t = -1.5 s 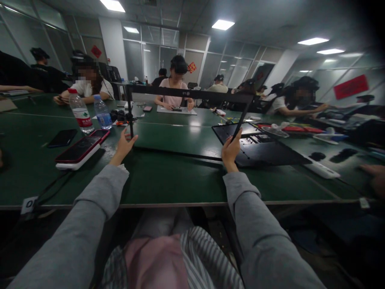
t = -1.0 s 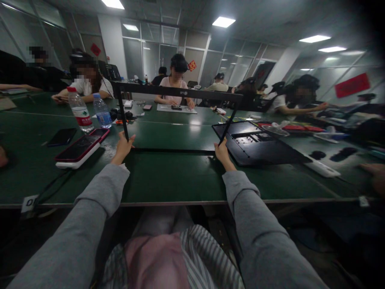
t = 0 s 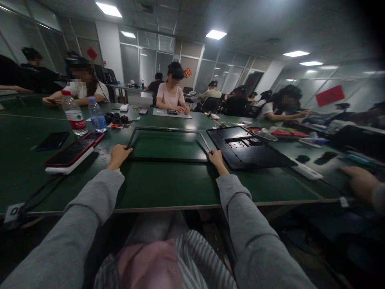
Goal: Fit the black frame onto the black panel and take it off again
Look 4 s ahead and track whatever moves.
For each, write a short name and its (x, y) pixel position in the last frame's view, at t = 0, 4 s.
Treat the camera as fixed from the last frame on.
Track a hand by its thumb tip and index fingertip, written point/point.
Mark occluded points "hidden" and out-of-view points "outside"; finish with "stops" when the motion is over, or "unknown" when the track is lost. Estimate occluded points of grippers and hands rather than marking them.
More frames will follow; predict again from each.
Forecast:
black rectangular frame: (169, 144) (176, 137)
black plastic panel: (245, 149) (174, 142)
left hand: (133, 149)/(130, 151) (146, 150)/(141, 147)
right hand: (209, 153)/(209, 152) (220, 138)/(215, 142)

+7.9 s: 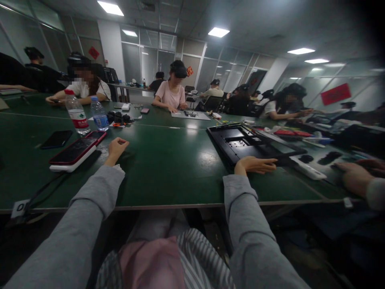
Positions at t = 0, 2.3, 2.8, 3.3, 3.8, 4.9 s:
black rectangular frame: (251, 142) (170, 147) (170, 146) (172, 144) (173, 144) (176, 136)
left hand: (127, 143)/(125, 144) (132, 147)/(130, 147) (132, 147)/(131, 147) (140, 144)/(140, 140) (153, 158)/(148, 155) (147, 147)/(143, 147)

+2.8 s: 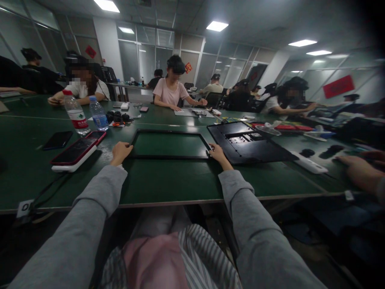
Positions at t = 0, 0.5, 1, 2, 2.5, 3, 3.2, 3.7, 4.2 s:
black rectangular frame: (171, 144) (173, 143) (174, 142) (177, 134) (172, 113) (174, 111) (181, 121) (177, 132) (176, 139)
black plastic panel: (248, 144) (248, 144) (248, 144) (249, 144) (216, 142) (191, 141) (182, 141) (176, 138) (176, 139)
left hand: (132, 146)/(131, 146) (141, 143)/(140, 139) (154, 157)/(149, 153) (148, 145)/(144, 146) (144, 136)/(138, 140) (144, 138)/(137, 138) (146, 142)/(140, 141) (147, 150)/(142, 146) (148, 152)/(143, 150)
right hand: (210, 151)/(208, 144) (211, 152)/(209, 143) (214, 151)/(211, 144) (245, 146)/(255, 140) unknown

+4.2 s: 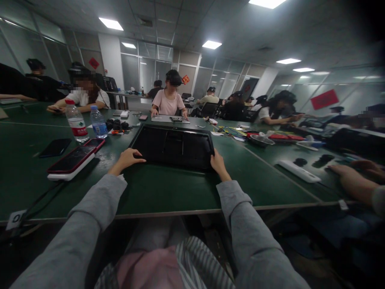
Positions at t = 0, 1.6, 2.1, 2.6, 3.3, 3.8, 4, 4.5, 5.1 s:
black rectangular frame: (174, 147) (171, 148) (172, 149) (210, 143) (221, 139) (232, 134) (210, 128) (173, 139) (169, 147)
black plastic panel: (174, 148) (171, 148) (172, 150) (210, 144) (227, 148) (242, 152) stops
left hand: (146, 160)/(141, 158) (134, 149)/(133, 150) (128, 148)/(128, 148) (127, 149)/(125, 150) (127, 149)/(125, 150) (127, 150)/(125, 151) (126, 147)/(126, 151) (134, 145)/(131, 142) (132, 149)/(131, 149)

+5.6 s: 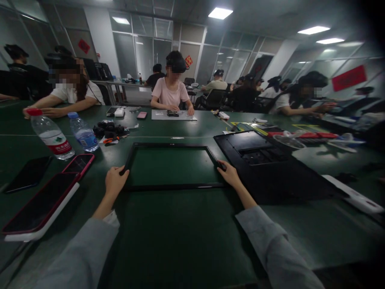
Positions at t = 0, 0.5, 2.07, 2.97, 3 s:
black rectangular frame: (173, 165) (172, 164) (181, 152) (185, 163) (185, 163)
black plastic panel: (268, 165) (268, 165) hidden (184, 161) (184, 161)
left hand: (127, 169)/(126, 166) (127, 170)/(126, 167) (145, 180)/(137, 174) (151, 184)/(148, 179) (151, 184)/(147, 179)

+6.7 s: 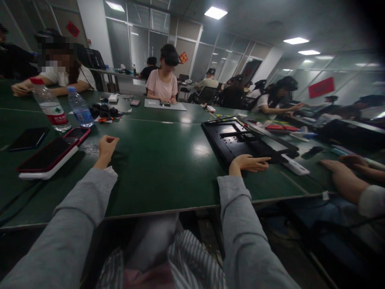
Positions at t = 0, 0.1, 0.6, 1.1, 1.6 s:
black rectangular frame: (245, 140) (247, 135) (211, 117) (173, 130) (165, 139)
left hand: (118, 139)/(115, 140) (118, 139)/(115, 140) (118, 137)/(115, 141) (127, 137)/(124, 137) (123, 142)/(123, 145)
right hand: (251, 156)/(271, 152) (252, 153)/(275, 151) (229, 138)/(238, 128) (213, 139)/(219, 133) (204, 149)/(203, 142)

